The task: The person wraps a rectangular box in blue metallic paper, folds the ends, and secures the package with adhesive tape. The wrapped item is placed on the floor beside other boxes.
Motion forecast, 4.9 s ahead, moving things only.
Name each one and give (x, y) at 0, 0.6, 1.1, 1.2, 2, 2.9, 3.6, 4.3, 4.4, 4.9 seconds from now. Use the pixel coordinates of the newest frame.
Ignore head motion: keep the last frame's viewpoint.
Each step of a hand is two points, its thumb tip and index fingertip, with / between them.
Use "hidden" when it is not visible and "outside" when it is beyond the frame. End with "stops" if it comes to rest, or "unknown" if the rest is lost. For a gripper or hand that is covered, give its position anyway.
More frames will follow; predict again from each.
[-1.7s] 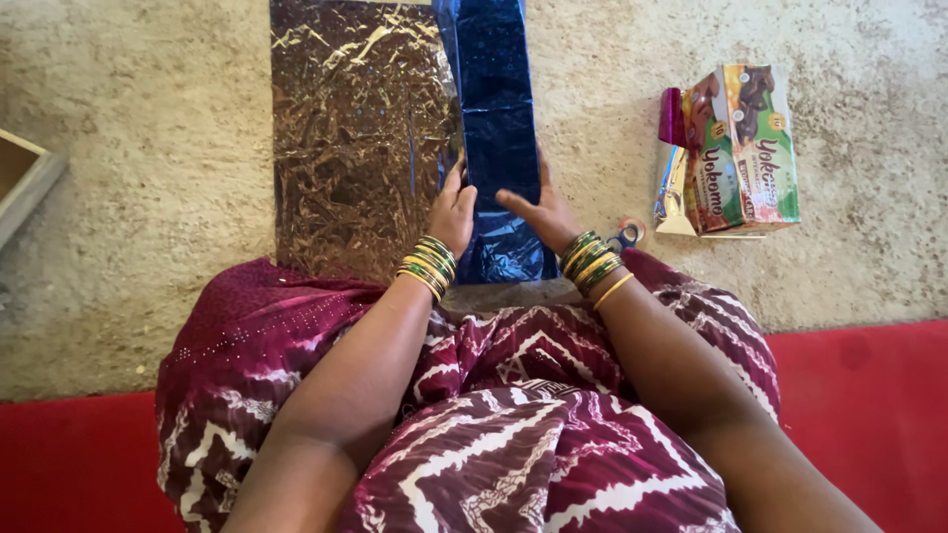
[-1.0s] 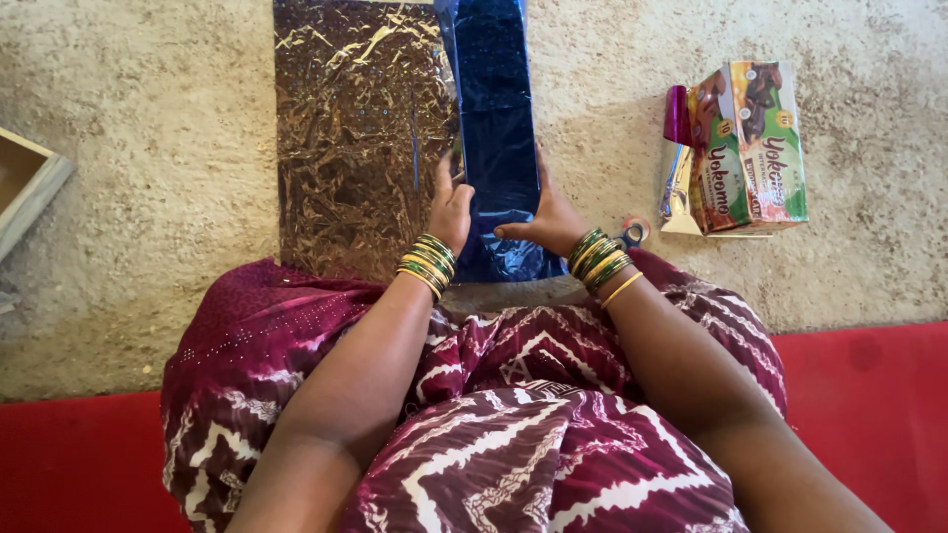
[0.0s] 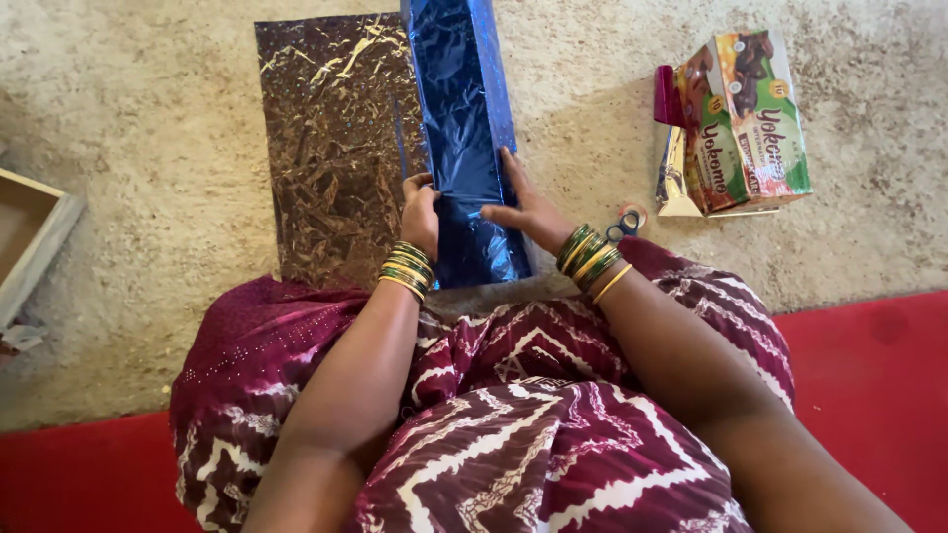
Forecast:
left hand: (428, 181)/(436, 168) (424, 179)/(436, 163) (424, 180)/(443, 168) (423, 178)/(442, 168) (422, 170)/(441, 171) (423, 167)/(426, 172) (418, 169)/(418, 180) (419, 174)/(425, 188) (419, 173)/(421, 183) (412, 171)/(411, 200)
right hand: (481, 209)/(505, 144) (473, 200)/(499, 144) (472, 201)/(499, 147) (473, 201)/(500, 146) (471, 201)/(500, 146) (468, 204)/(495, 147) (453, 210)/(482, 150) (444, 214)/(474, 150) stops

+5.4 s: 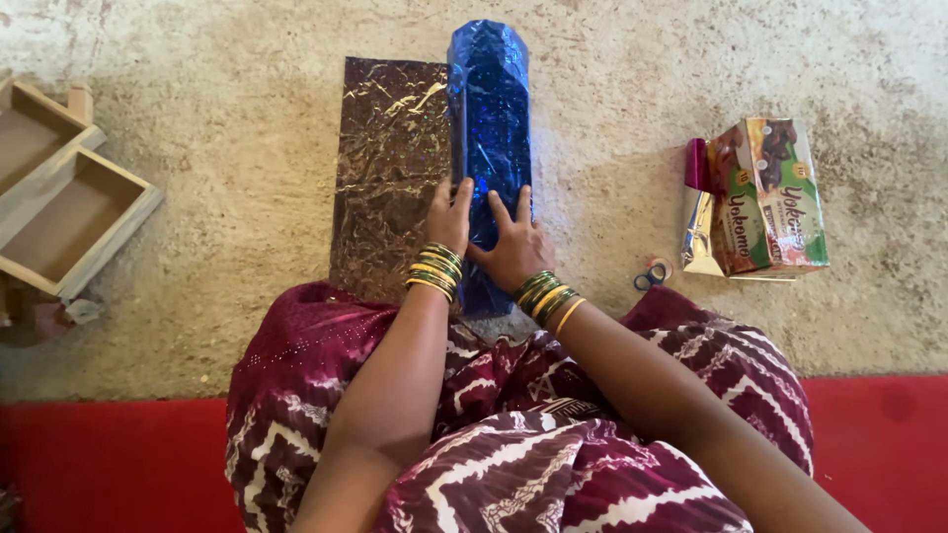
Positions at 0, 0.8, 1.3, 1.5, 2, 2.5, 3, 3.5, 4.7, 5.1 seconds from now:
left hand: (469, 174)/(463, 172) (482, 183)/(455, 174) (484, 186)/(455, 178) (489, 187)/(461, 178) (489, 186)/(468, 179) (466, 181)/(465, 180) (461, 179)/(455, 171) (460, 184)/(419, 161) (453, 186)/(445, 190) (502, 202)/(431, 194)
right hand: (465, 251)/(494, 191) (493, 232)/(529, 185) (512, 215)/(517, 192) (520, 213)/(526, 191) (514, 226)/(531, 184) (516, 234)/(532, 181) (511, 236)/(528, 182) (497, 232)/(517, 180) (487, 241)/(512, 192) (473, 249)/(498, 199)

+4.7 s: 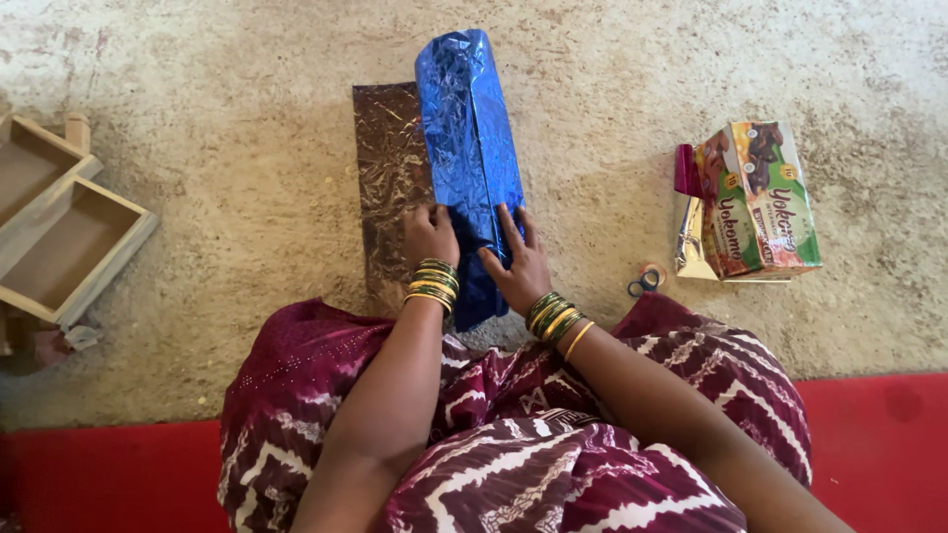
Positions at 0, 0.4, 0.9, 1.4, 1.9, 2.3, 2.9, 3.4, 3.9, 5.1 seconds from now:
box wrapped in blue metallic paper: (472, 173) (466, 174) (455, 176) (447, 176) (446, 174) (450, 179) (427, 188) (435, 191) (486, 141) (602, 141)
left hand: (447, 199)/(439, 204) (495, 214)/(426, 208) (473, 205)/(430, 210) (455, 204)/(411, 209) (489, 213)/(424, 186) (500, 229)/(424, 189) (459, 225)/(392, 193) (448, 223)/(391, 189) (470, 214)/(433, 156) (569, 253)/(540, 115)
right hand: (481, 253)/(504, 203) (468, 262)/(491, 211) (449, 272)/(473, 213) (443, 277)/(458, 222) (453, 294)/(460, 236) (464, 317)/(466, 275) (463, 223)/(462, 202) (491, 202)/(460, 208) (552, 171)/(483, 183) (675, 205)/(574, 177)

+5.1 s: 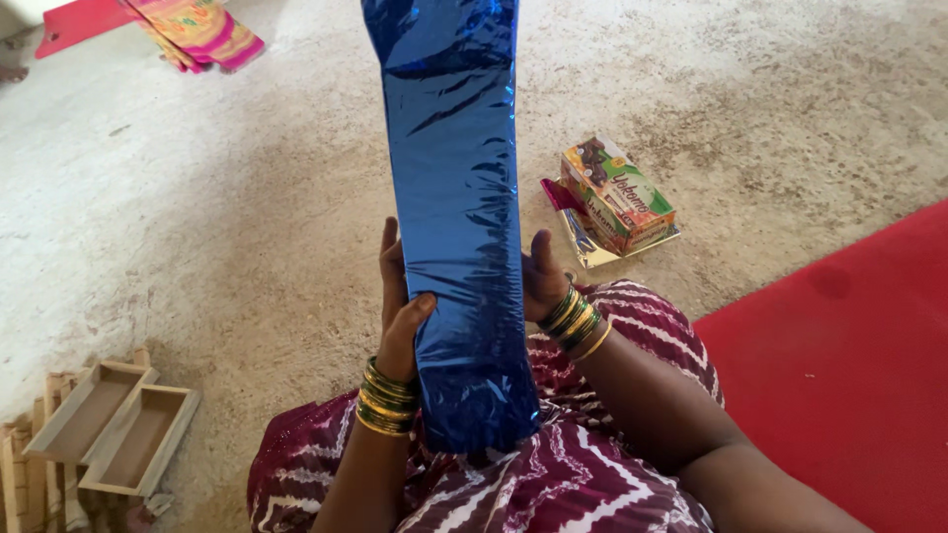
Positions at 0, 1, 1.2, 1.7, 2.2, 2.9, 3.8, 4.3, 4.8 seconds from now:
box wrapped in blue metallic paper: (456, 215) (473, 204) (438, 168) (379, 239) (454, 299) (463, 336) (482, 336) stops
left hand: (431, 290)/(399, 219) (415, 286)/(400, 246) (400, 276)/(338, 229) (357, 261)/(268, 254) (415, 346)/(383, 306) (425, 365)/(404, 336) (308, 378)/(273, 350) (299, 386)/(256, 349) (336, 406)/(318, 357)
right hand: (551, 230)/(473, 246) (516, 255)/(480, 248) (469, 268)/(482, 202) (446, 302)/(472, 207) (481, 339)/(481, 264) (501, 378)/(508, 313) (522, 367)/(517, 312) (523, 361)/(514, 311) (515, 370)/(512, 306)

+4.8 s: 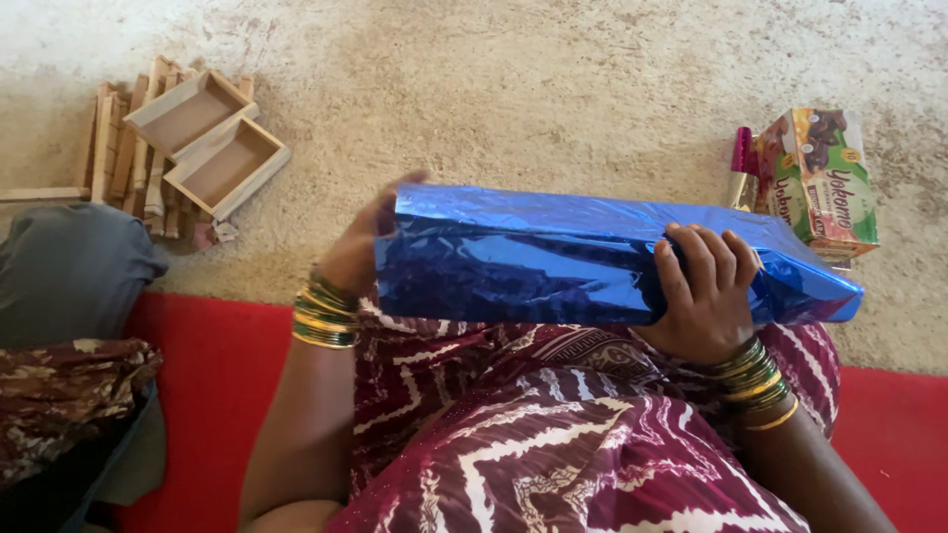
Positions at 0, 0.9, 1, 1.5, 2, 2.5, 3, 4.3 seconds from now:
box wrapped in blue metallic paper: (600, 258) (581, 270) (580, 272) (567, 283) (557, 314) (555, 310) (563, 312) (531, 291)
left hand: (423, 238)/(424, 182) (565, 272)/(564, 235) (565, 265)/(566, 237) (597, 306)/(606, 204) (566, 336)/(577, 254) (565, 343)/(572, 251) (563, 354)/(573, 253) (531, 310)/(550, 239)
right hand: (613, 303)/(659, 243) (592, 306)/(619, 233) (590, 308)/(613, 236) (590, 314)/(601, 247) (586, 341)/(582, 274) (674, 296)/(687, 280) (718, 293)/(727, 286) (748, 319)/(736, 281)

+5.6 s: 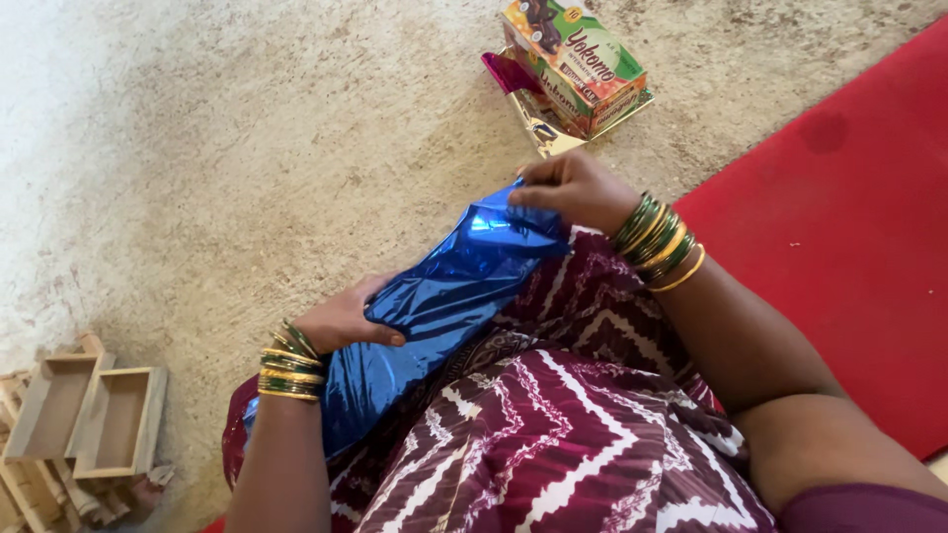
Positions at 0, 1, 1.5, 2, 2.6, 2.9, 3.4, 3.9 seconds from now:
box wrapped in blue metallic paper: (412, 314) (426, 325) (432, 325) (396, 295) (390, 289) (392, 295) (367, 264) (393, 234)
left hand: (400, 344)/(411, 275) (437, 362)/(424, 273) (448, 363)/(424, 270) (380, 342)/(381, 262) (380, 341)/(368, 249) (393, 351)/(359, 245) (390, 302)/(347, 206) (423, 266)/(380, 200)
right hand: (522, 196)/(518, 201) (560, 232)/(550, 211) (555, 215)/(547, 193) (603, 125)/(592, 121) (573, 165)/(564, 155) (570, 156)/(565, 139) (513, 136)/(517, 139) (506, 133)/(510, 134)

